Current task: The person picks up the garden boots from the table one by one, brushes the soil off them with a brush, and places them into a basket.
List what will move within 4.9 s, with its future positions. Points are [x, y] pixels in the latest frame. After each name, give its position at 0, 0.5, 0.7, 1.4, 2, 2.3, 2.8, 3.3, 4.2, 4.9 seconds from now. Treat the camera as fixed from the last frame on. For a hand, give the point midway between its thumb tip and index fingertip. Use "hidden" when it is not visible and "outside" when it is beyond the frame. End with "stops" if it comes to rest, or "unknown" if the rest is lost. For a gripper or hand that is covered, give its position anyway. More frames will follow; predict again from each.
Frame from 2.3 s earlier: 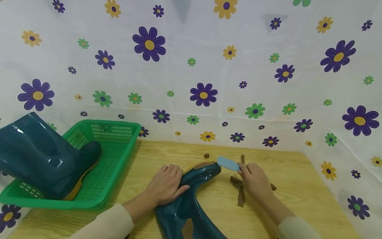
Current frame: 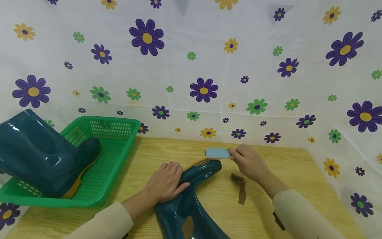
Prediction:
light blue brush: [220, 153] [212, 156] [218, 155] [207, 157] [222, 148] [218, 151] [197, 194] [199, 213] [200, 209] [198, 209]
left hand: [179, 175] [179, 174] [179, 175] [179, 175] [179, 175] [179, 175] [179, 174] [181, 173] [185, 182] [185, 178]
right hand: [220, 153] [214, 153] [218, 153] [208, 154] [222, 149] [218, 152] [201, 187] [199, 210] [200, 208] [199, 206]

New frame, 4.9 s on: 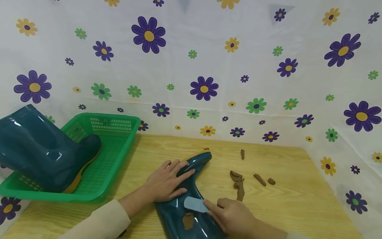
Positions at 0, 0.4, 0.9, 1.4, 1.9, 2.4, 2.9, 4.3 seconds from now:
light blue brush: [198, 205] [198, 219] [196, 227] [196, 224] [196, 231] [201, 211] [195, 231] [201, 193]
brown soil clump: [188, 221] [188, 227] hidden hidden hidden [189, 231] hidden [182, 205]
left hand: [185, 175] [184, 170] [183, 170] [183, 170] [183, 169] [184, 169] [184, 169] [182, 166]
right hand: [198, 203] [199, 211] [197, 218] [197, 215] [198, 218] [204, 206] [197, 221] [203, 191]

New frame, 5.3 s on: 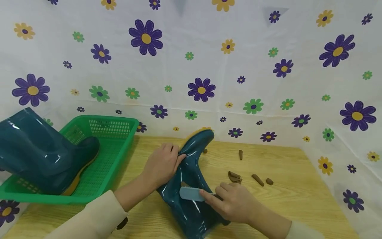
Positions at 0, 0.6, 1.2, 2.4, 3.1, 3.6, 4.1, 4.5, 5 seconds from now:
dark teal rubber boot: [187, 183] [187, 141] [179, 134] [108, 152] [107, 174] [100, 170] [104, 164] [93, 162] [71, 164]
light blue brush: [194, 195] [198, 164] [214, 167] [269, 162] [276, 169] [275, 171] [278, 174] [282, 174] [287, 176]
brown soil clump: [184, 185] [196, 185] [207, 186] stops
left hand: [175, 153] [174, 126] [164, 118] [85, 129] [89, 147] [113, 144] [128, 170] [99, 161] [50, 130]
right hand: [197, 191] [200, 169] [213, 169] [265, 165] [270, 170] [269, 171] [272, 173] [278, 177] [282, 184]

